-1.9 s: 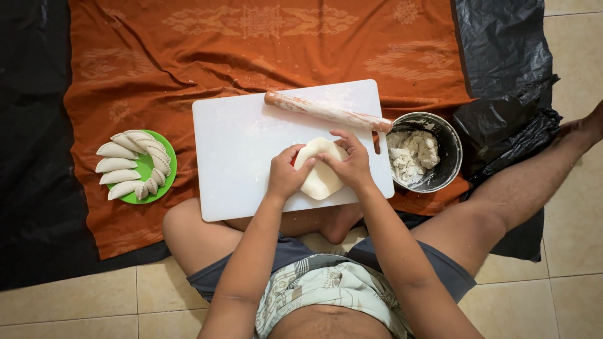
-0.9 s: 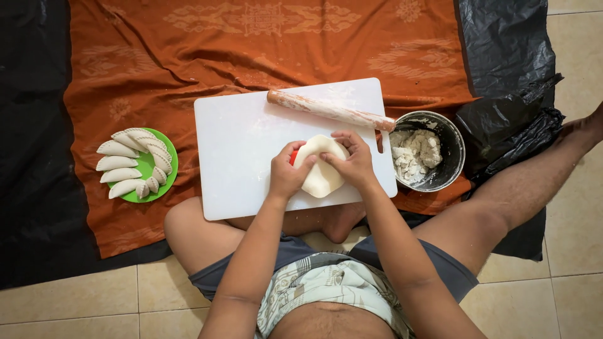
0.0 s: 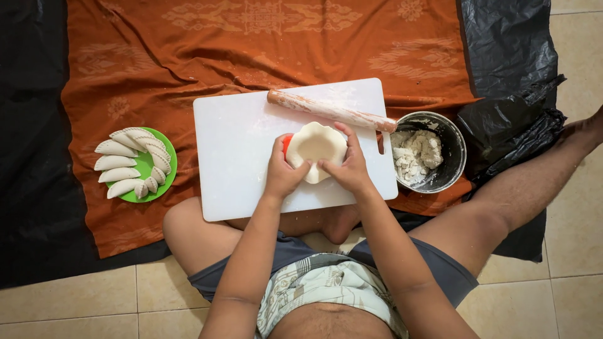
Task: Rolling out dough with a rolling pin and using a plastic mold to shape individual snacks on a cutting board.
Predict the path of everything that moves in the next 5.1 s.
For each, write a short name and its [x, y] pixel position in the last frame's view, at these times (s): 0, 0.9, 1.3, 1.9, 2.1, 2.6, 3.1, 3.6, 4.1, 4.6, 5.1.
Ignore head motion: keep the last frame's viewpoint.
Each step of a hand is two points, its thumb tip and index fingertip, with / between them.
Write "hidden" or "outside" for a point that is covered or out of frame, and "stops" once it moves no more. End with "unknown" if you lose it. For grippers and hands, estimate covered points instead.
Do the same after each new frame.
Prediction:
red plastic dumpling mold: [288, 145] [288, 147] [291, 154] [288, 155] [284, 154] [290, 155] [312, 169] [330, 172] [330, 169] [320, 169] [277, 129]
white dough wrapper / dumpling: [317, 152] [316, 154] [318, 161] [316, 162] [313, 159] [317, 155] [311, 151] [335, 162] [335, 161] hidden hidden
strip of dough trimming: hidden hidden hidden hidden hidden hidden hidden hidden hidden [332, 159] [346, 148]
left hand: [309, 163]/[294, 134] [307, 152]/[297, 139] [313, 156]/[303, 142] [311, 157]/[301, 143] [307, 153]/[297, 141] [287, 145]/[295, 141] [320, 174]/[306, 149] [343, 177]/[329, 169] [343, 173]/[331, 164] [326, 176]/[325, 164] [277, 138]/[262, 123]
right hand: [322, 164]/[341, 121] [324, 156]/[338, 128] [319, 151]/[336, 135] [319, 156]/[338, 132] [323, 156]/[335, 136] [329, 157]/[343, 127] [340, 155]/[332, 127] [368, 140]/[333, 155] [367, 140]/[337, 157] [327, 168]/[334, 149] [365, 144]/[376, 138]

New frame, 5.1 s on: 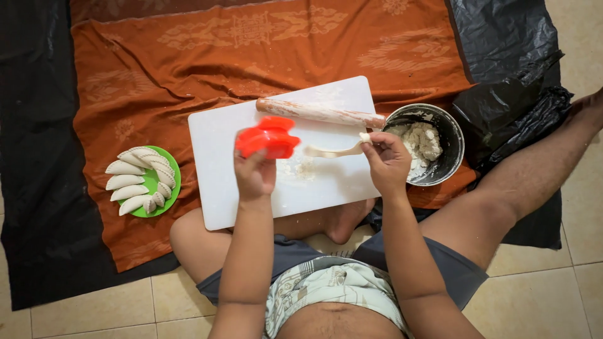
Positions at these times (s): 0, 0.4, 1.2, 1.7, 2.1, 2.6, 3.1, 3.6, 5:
red plastic dumpling mold: [268, 138] [308, 164] [318, 149] [311, 154] [292, 175] [296, 173] [297, 173] [297, 173] [228, 153]
white dough wrapper / dumpling: hidden hidden [304, 146] [236, 161] [120, 197] [120, 202] [137, 209] [126, 201] [143, 205]
strip of dough trimming: [339, 151] [341, 148] [348, 149] [349, 154] stops
left hand: [267, 148]/[252, 134] [304, 166]/[304, 144] [312, 155]/[292, 142] [243, 157]/[239, 151] [128, 189]/[117, 194] [120, 193]/[110, 202] [122, 206]/[120, 218] [129, 195]/[119, 199] [218, 151]/[208, 146]
right hand: [360, 144]/[371, 138] [333, 158]/[326, 158] [337, 158]/[334, 163] [350, 151]/[344, 158] [330, 162]/[327, 168] [336, 163]/[334, 168] [336, 162]/[335, 169] [336, 161]/[335, 168] [449, 123]/[442, 125]

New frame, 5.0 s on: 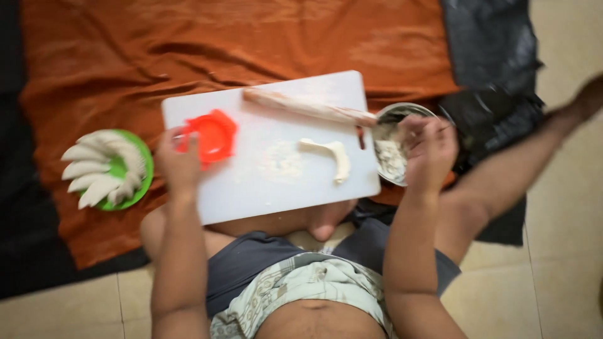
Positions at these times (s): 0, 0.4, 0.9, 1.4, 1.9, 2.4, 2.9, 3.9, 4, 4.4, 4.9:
red plastic dumpling mold: [207, 137] [218, 131] stops
large floury dough lump: [390, 155] [390, 155] [417, 132] [415, 137] [415, 134] [419, 139] [422, 138] [407, 145] stops
left hand: [196, 134]/[185, 128] [280, 144]/[274, 130] [345, 169]/[336, 141] [333, 156]/[337, 153] [332, 153]/[335, 145] [338, 164]/[332, 146] [336, 167]/[334, 150] [329, 152]/[324, 148] stops
right hand: [436, 122]/[429, 124] [396, 144]/[400, 126] [391, 144]/[389, 138] [411, 145]/[413, 130] [396, 154]/[408, 138] [415, 154]/[423, 127] [418, 145]/[436, 120] [415, 145]/[416, 133] [411, 147]/[410, 140] [404, 141]/[402, 143] [400, 149]/[408, 141]

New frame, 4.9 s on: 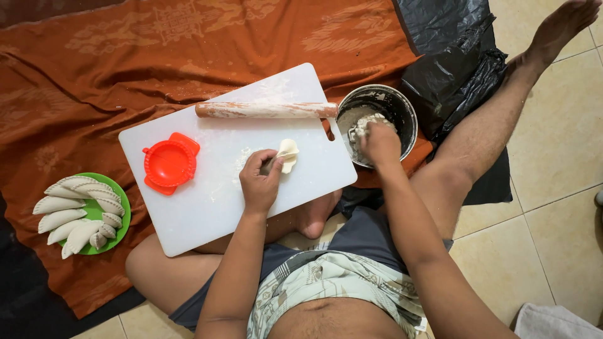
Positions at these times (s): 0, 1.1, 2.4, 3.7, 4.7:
strip of dough trimming: [287, 153] [259, 151] hidden hidden hidden
small ball of dough: hidden [335, 143] [231, 162] [200, 162] [200, 173]
left hand: [281, 158]/[277, 155] [249, 152]/[252, 138] [192, 143]/[206, 136] [205, 146]/[214, 168] [173, 141]/[197, 165]
right hand: [362, 137]/[368, 128] [354, 117]/[332, 128] [229, 146]/[219, 147] [232, 172]/[240, 150] [225, 161]/[225, 149]

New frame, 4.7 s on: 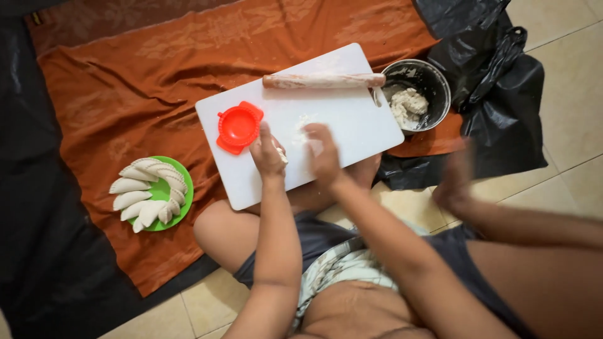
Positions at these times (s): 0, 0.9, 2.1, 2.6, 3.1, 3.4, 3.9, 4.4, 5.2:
small ball of dough: [281, 153] [309, 126] [312, 129] [322, 128] [330, 137] [333, 128] [324, 122] [323, 123] [328, 141]
white plastic cutting board: [300, 126] [300, 126] [300, 126] [300, 126] [300, 126] [300, 126] [302, 117] [303, 117] [309, 136]
floured wooden rolling pin: [324, 81] [324, 81] [324, 81] [324, 81] [324, 81] [324, 81] [335, 108] [329, 102] [339, 119]
left hand: [261, 124]/[278, 147] [261, 132]/[264, 135] [274, 144]/[276, 148] [284, 147]/[283, 147] [289, 139]/[285, 137] [292, 142]/[291, 142] [214, 144]/[223, 141] [209, 142]/[221, 141] [211, 154]/[223, 155]
right hand: [307, 139]/[305, 130] [289, 125]/[304, 132] [298, 134]/[302, 124] [299, 133]/[316, 124] [311, 144]/[323, 135] [316, 139]/[323, 123] [307, 129]/[316, 105] [307, 129]/[313, 107] [312, 145]/[319, 127]

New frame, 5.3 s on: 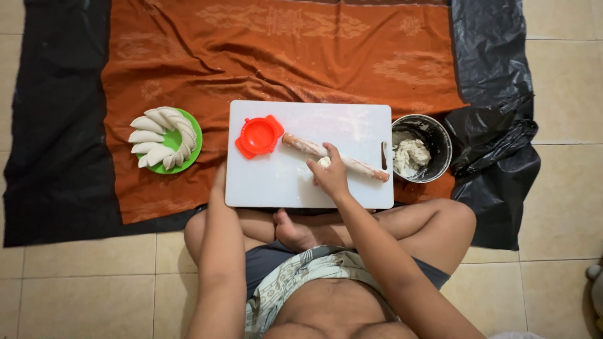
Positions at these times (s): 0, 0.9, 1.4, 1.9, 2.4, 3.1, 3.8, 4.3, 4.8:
red plastic dumpling mold: [259, 136] [278, 156] [281, 153] stops
small ball of dough: [324, 162] [346, 148] [364, 163] [320, 172] [321, 186] [337, 181] [321, 184] [322, 200] [335, 182]
white plastic cutting board: [310, 154] [323, 171] stops
floured wooden rolling pin: [334, 157] [346, 151] stops
left hand: [217, 143]/[227, 146] [282, 172]/[280, 165] [285, 168]/[279, 161] [312, 156]/[322, 162] [304, 158]/[328, 166] [339, 183]/[333, 168] [306, 157]/[327, 181] [328, 172]/[339, 179] [336, 175]/[331, 167]
right hand: [310, 164]/[322, 146] [347, 149]/[347, 144] [344, 162]/[355, 158] [360, 186]/[334, 163] [328, 198]/[320, 172] [351, 161]/[342, 162] [317, 200]/[326, 167] [322, 202]/[322, 195] [336, 183]/[337, 171]

